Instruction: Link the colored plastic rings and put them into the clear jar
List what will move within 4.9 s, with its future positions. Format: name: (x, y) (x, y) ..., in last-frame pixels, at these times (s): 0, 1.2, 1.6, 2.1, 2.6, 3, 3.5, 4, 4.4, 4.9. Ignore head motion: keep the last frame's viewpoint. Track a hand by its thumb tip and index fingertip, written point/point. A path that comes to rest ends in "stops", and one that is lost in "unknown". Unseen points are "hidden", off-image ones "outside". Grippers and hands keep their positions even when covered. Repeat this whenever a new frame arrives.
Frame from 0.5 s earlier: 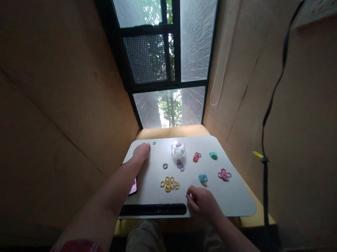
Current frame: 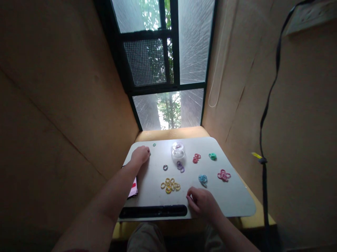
small green plastic ring: (149, 153) (190, 193) stops
left hand: (148, 153)/(149, 154) (190, 192)/(188, 193) (189, 195)/(191, 195) (189, 195)/(188, 197) (189, 195)/(188, 195) (189, 196)/(189, 195) (186, 194)/(185, 194) (186, 194)/(184, 193) (186, 194)/(185, 193) (187, 193)/(188, 194)

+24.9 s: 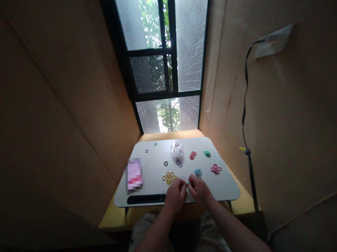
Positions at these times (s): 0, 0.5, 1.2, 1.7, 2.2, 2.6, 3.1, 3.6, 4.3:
left hand: (185, 185)/(186, 188) (185, 188)/(185, 192) (187, 193)/(184, 196) (186, 193)/(184, 198) (184, 188)/(184, 196) (183, 183)/(185, 189) (185, 183)/(187, 186) (185, 182)/(189, 181) (185, 184)/(185, 182)
right hand: (190, 184)/(191, 186) (189, 184)/(191, 186) (190, 186)/(190, 186) (191, 184)/(190, 184) (190, 185)/(188, 187) (188, 185)/(187, 188) (189, 185)/(188, 188) (188, 182)/(185, 181) (188, 182)/(188, 185)

